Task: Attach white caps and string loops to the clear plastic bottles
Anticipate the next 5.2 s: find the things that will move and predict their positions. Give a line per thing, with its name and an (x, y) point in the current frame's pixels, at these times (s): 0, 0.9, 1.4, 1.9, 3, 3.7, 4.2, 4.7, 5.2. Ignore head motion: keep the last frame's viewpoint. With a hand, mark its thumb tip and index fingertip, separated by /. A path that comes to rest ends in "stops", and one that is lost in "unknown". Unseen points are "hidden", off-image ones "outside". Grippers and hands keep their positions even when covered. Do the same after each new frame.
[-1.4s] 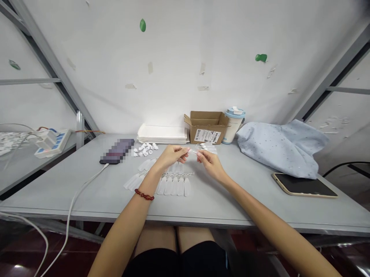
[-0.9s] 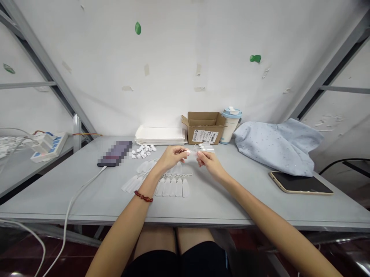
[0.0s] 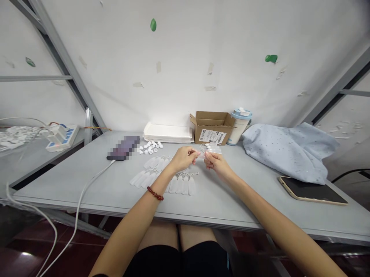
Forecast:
clear plastic bottle: (203, 155) (201, 155) (203, 155) (203, 154) (216, 152) (218, 158) (218, 158) hidden hidden
small white cap: (198, 154) (197, 153) (198, 154) (198, 153) (210, 152) (211, 156) (211, 156) hidden hidden
clear plastic bottle: hidden hidden hidden hidden (186, 166) (186, 166) (188, 166) (194, 159) (197, 157)
small white cap: hidden hidden hidden hidden hidden hidden (174, 145) (187, 147) (191, 148)
left hand: (202, 153)/(198, 157) (199, 148)/(196, 158) (202, 150)/(195, 160) (201, 152)/(196, 160) (148, 152)/(148, 149) (157, 148)/(157, 147) (173, 147)/(174, 144) (191, 150)/(189, 144) (194, 150)/(193, 147)
right hand: (205, 151)/(211, 162) (203, 153)/(201, 157) (205, 154)/(202, 159) (205, 153)/(205, 162) (215, 149)/(212, 145) (193, 163)/(187, 161) (191, 166)/(187, 168) (198, 162)/(194, 161) (200, 159)/(197, 161)

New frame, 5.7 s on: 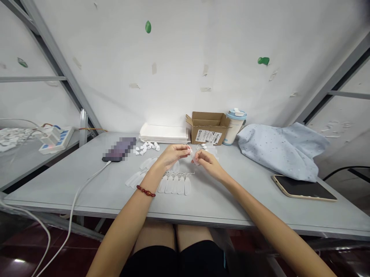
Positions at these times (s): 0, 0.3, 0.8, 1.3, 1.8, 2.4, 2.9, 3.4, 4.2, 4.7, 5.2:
left hand: (192, 151)/(192, 151) (192, 152)/(192, 151) (192, 155)/(192, 150) (195, 152)/(195, 156) (193, 149)/(190, 153) (193, 151)/(192, 154) (193, 150)/(191, 155) (195, 155)/(194, 156) (195, 148)/(191, 159) stops
right hand: (197, 159)/(196, 160) (199, 157)/(199, 158) (199, 154)/(201, 156) (199, 153)/(201, 156) (196, 157)/(198, 154) (199, 151)/(200, 160) (195, 156)/(195, 157) (198, 152)/(202, 164) (197, 155)/(196, 154) (200, 151)/(205, 162) (198, 153)/(197, 155)

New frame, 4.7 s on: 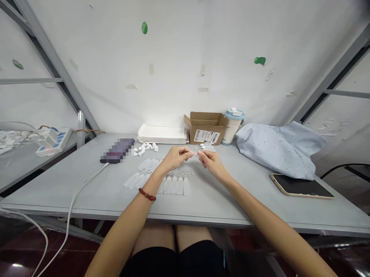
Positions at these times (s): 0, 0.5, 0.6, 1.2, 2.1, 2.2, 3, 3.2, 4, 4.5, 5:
clear plastic bottle: (196, 155) (195, 155) (194, 156) (198, 159) (198, 160) (198, 159) (210, 152) (210, 153) (210, 154) (211, 158) (211, 158)
small white cap: (191, 154) (190, 154) (190, 153) (193, 158) (193, 157) (192, 156) (203, 152) (204, 153) (205, 155) stops
small white cap: hidden hidden hidden hidden hidden hidden hidden hidden hidden (165, 145) (182, 150)
left hand: (194, 153)/(192, 158) (193, 151)/(191, 160) (192, 150)/(190, 160) (197, 157)/(193, 163) (196, 159)/(196, 162) (194, 157)/(195, 160) (149, 153)/(149, 151) (148, 153)/(150, 152) (148, 154)/(150, 152) (164, 148)/(166, 144) (185, 153)/(185, 151)
right hand: (198, 151)/(203, 162) (196, 154)/(195, 155) (194, 157)/(193, 154) (200, 150)/(202, 162) (197, 151)/(197, 163) (197, 150)/(197, 162) (210, 146)/(209, 144) (210, 148)/(209, 145) (209, 149)/(207, 145) (185, 182)/(186, 186) (186, 183)/(186, 187)

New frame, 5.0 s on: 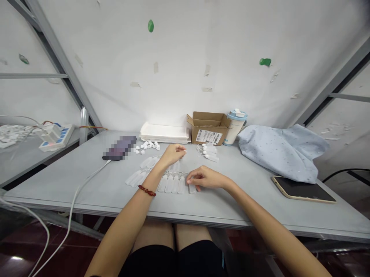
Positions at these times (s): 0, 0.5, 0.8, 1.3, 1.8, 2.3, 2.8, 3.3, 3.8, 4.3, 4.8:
clear plastic bottle: (192, 185) (192, 164) (191, 162) (192, 161) (192, 159) (195, 157) (195, 157) stops
small white cap: (184, 149) (188, 154) stops
left hand: (187, 152)/(187, 151) (191, 151)/(190, 154) (194, 156)/(192, 154) (193, 158)/(194, 155) (194, 154)/(192, 154) (192, 155)/(192, 152) (195, 151)/(192, 157) (195, 154)/(195, 155) (196, 151)/(193, 158) (195, 152)/(194, 157) (196, 147)/(190, 159)
right hand: (187, 182)/(188, 187) (193, 168)/(189, 168) (193, 169)/(189, 170) (192, 170)/(189, 172) (199, 164)/(191, 166) (197, 156)/(198, 158) (197, 156)/(199, 158) (198, 155)/(200, 158) (198, 154)/(201, 157) (197, 156)/(199, 156) (197, 157)/(196, 155)

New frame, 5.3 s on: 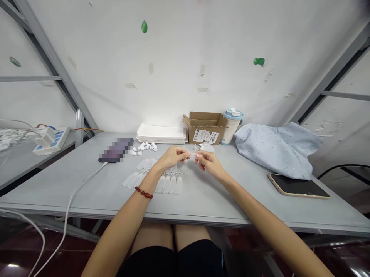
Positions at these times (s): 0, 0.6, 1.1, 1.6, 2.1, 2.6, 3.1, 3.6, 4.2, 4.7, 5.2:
clear plastic bottle: (194, 156) (193, 156) (194, 156) (194, 157) (203, 150) (208, 151) (209, 157) (209, 161) (209, 161) hidden hidden
small white cap: (189, 155) (189, 154) (189, 154) (190, 156) (197, 147) (202, 152) (204, 157) (202, 159) (202, 159) hidden hidden
clear plastic bottle: (179, 185) (179, 185) (179, 185) (179, 185) (179, 185) (179, 185) (179, 185) (179, 185) (184, 184) (186, 161) (187, 159)
small white cap: hidden hidden hidden hidden hidden hidden hidden hidden (170, 145) (184, 151) (186, 153)
left hand: (193, 153)/(190, 159) (192, 148)/(187, 160) (194, 152)/(188, 162) (193, 156)/(190, 161) (149, 149)/(150, 148) (142, 154)/(142, 152) (143, 155)/(143, 153) (145, 152)/(147, 150) (169, 148)/(172, 146) (187, 154)/(186, 153) (189, 154)/(188, 152)
right hand: (195, 155)/(194, 157) (195, 153)/(194, 158) (196, 153)/(197, 160) (195, 154)/(199, 162) (203, 149)/(200, 146) (211, 149)/(207, 143) (210, 149)/(208, 142) (183, 172)/(176, 174) (182, 181)/(181, 185) (189, 167)/(184, 167) (192, 167)/(191, 166)

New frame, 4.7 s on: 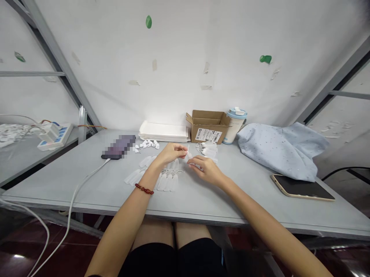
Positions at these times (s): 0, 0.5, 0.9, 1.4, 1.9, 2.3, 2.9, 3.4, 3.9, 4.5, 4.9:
clear plastic bottle: (188, 160) (190, 158) (191, 158) (193, 159) stops
right hand: (191, 166)/(187, 165) (194, 166)/(193, 165) (198, 164)/(197, 164) (193, 159)/(198, 160) (195, 157)/(198, 159) (196, 157)/(199, 159) (196, 156)/(200, 158) (197, 156)/(200, 158) (196, 156)/(200, 157) (194, 158)/(200, 157) (197, 154)/(202, 155)

